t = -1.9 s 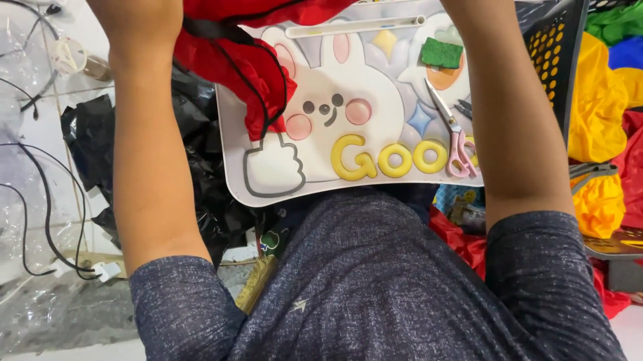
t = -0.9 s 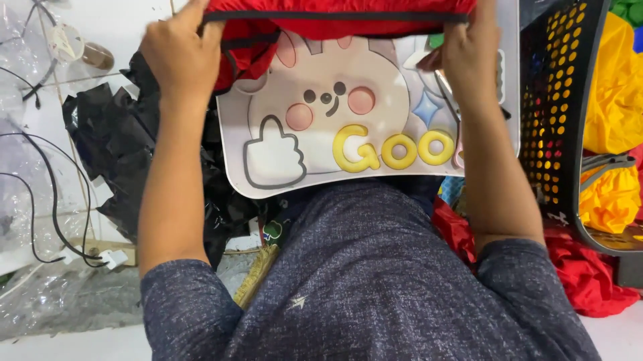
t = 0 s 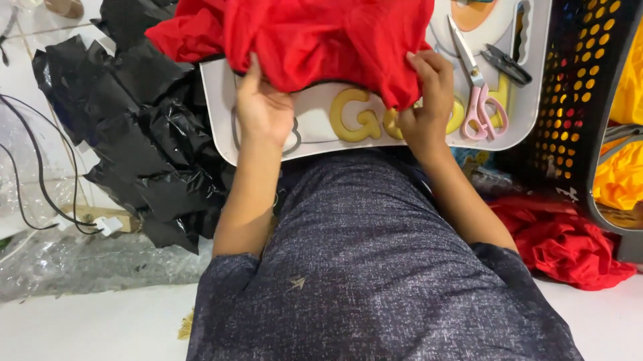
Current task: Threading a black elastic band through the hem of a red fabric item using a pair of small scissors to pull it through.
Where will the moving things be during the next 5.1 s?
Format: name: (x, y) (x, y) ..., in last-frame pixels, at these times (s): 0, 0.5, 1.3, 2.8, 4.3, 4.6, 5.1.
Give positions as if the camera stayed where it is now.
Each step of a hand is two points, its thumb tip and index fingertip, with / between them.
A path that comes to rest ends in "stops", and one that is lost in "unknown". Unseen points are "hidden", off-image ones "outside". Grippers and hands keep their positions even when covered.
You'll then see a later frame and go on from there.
red fabric cover with black elastic trim: (316, 42) (306, 57) (301, 57) (297, 67) (289, 70) (301, 70) (321, 81)
left hand: (255, 61)/(269, 50) (190, 51)/(213, 27) (238, 70)/(267, 58) (192, 80)/(251, 54) (256, 73)/(298, 72) (255, 70)/(264, 110) (303, 66)/(289, 49)
right hand: (397, 93)/(406, 60) (399, 105)/(395, 87) (416, 99)/(410, 78) (449, 89)/(443, 78) (426, 97)/(426, 84) (452, 89)/(450, 63) (420, 88)/(423, 58)

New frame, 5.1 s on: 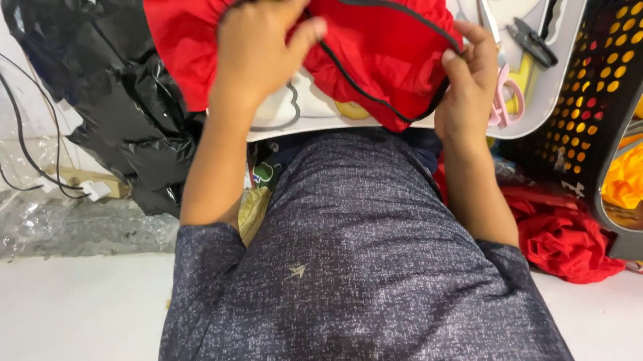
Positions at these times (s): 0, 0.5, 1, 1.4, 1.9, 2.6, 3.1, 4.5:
red fabric cover with black elastic trim: (337, 45) (326, 36) (333, 57) (328, 56) (341, 22) (310, 46) (308, 44) (300, 47)
left hand: (317, 25)/(302, 3) (373, 114)/(370, 104) (326, 77)/(319, 79) (319, 77)/(311, 84) (357, 77)/(363, 39) (292, 56)/(298, 61) (276, 58)/(278, 57) (328, 89)/(346, 102)
right hand: (448, 61)/(457, 25) (469, 50)/(470, 28) (460, 49)/(466, 40) (463, 47)/(468, 40) (406, 76)/(426, 51) (436, 71)/(441, 73) (462, 66)/(471, 71) (416, 73)/(423, 79)

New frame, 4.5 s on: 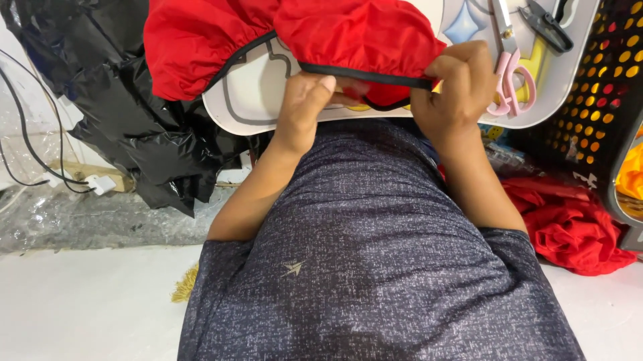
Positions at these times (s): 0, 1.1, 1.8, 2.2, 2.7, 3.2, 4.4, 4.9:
red fabric cover with black elastic trim: (301, 35) (304, 23) (311, 26) (308, 22) (302, 11) outside (299, 16) (313, 12)
left hand: (330, 79)/(349, 93) (270, 34)/(301, 41) (257, 36)/(286, 40) (301, 50)/(319, 51) (268, 23)/(290, 25) (286, 16)/(285, 9) (281, 33)/(285, 23) (255, 0)/outside
right hand: (424, 61)/(431, 68) (451, 56)/(450, 65) (463, 63)/(460, 77) (414, 67)/(420, 74) (447, 44)/(446, 63) (436, 56)/(460, 42) (472, 57)/(472, 63) (463, 46)/(474, 32)

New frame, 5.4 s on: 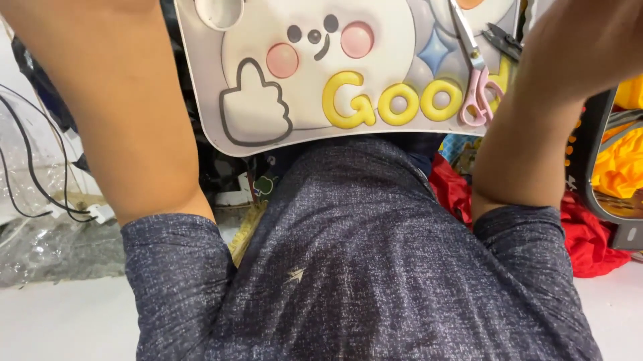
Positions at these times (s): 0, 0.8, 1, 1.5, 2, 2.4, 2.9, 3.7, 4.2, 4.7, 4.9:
red fabric cover with black elastic trim: (315, 44) (347, 51) (344, 56) (317, 51) (257, 49) (263, 41) (258, 79) (317, 97) (256, 93) (241, 84) (300, 73)
left hand: outside (274, 65)/(289, 51) (267, 73)/(284, 59) (227, 79)/(235, 38) (340, 111)/(317, 65) (308, 75)/(296, 50) (372, 81)/(381, 64) (308, 73)/(312, 88) (348, 88)/(357, 83) (325, 82)/(317, 89) (286, 79)/(283, 90)
right hand: outside (421, 97)/(446, 56) (441, 60)/(432, 47) (406, 82)/(418, 57) (340, 158)/(376, 136) (408, 86)/(415, 77) (396, 95)/(412, 87) (448, 83)/(450, 79) (414, 79)/(426, 64) (416, 84)/(421, 93) (445, 78)/(447, 97)

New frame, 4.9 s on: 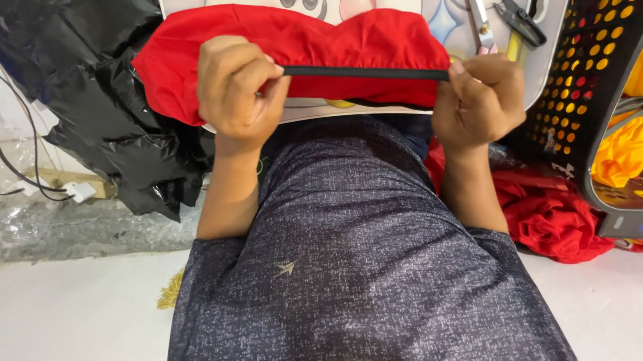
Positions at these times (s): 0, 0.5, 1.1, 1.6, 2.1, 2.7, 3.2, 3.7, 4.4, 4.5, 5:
red fabric cover with black elastic trim: (296, 50) (293, 53) (296, 60) (301, 54) (321, 61) (315, 58) (318, 71) (338, 89) (342, 101) stops
small black thread snips: (521, 22) (521, 22) (521, 22) (521, 22) (521, 22) (521, 22) (521, 22) (521, 22) (521, 22) (521, 17) (547, 19)
left hand: (281, 56)/(278, 69) (268, 52)/(262, 73) (261, 67)/(260, 77) (298, 70)/(294, 70) (321, 77)/(314, 69) (309, 79)/(304, 67) (301, 89)/(302, 75) (305, 83)/(301, 72) (323, 67)/(330, 60) (328, 70)/(332, 65) (338, 77)/(345, 67)
right hand: (455, 59)/(456, 80) (473, 70)/(479, 91) (501, 47)/(499, 48) (462, 47)/(463, 44) (365, 82)/(368, 75) (375, 68)/(374, 64) (391, 55)/(388, 59) (375, 59)/(372, 61) (515, 6)/outside (524, 19)/outside (545, 34)/(555, 13)

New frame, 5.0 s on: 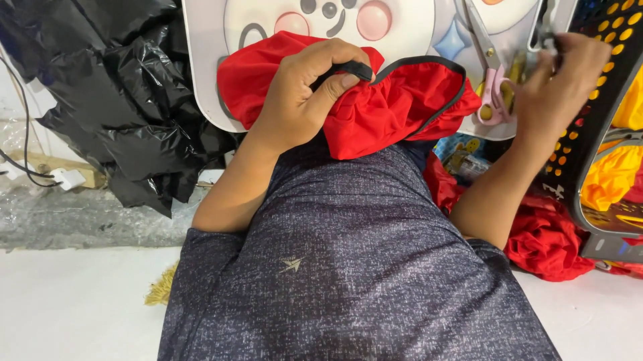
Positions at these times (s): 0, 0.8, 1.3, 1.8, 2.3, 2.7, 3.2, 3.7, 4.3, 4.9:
red fabric cover with black elastic trim: (362, 105) (358, 113) (356, 116) (359, 116) (367, 117) (374, 118) (378, 119) (379, 115) stops
small black thread snips: (550, 45) (402, 91) (400, 93) (402, 91) (399, 100) (399, 96) (412, 98) (424, 93) (414, 97) (416, 97)
left hand: (358, 81)/(366, 72) (368, 87)/(377, 76) (368, 90)/(375, 75) (367, 93)/(370, 82) (374, 95)/(364, 90) (371, 96)/(378, 78) (377, 94)/(387, 78) (378, 94)/(389, 82) (374, 93)/(390, 88) (369, 97)/(378, 79)
right hand: (547, 59)/(558, 39) (383, 99)/(401, 76) (381, 102)/(404, 81) (388, 97)/(409, 83) (386, 109)/(404, 87) (386, 106)/(406, 87) (394, 103)/(419, 86) (409, 100)/(424, 79) (400, 106)/(413, 89) (400, 106)/(410, 86)

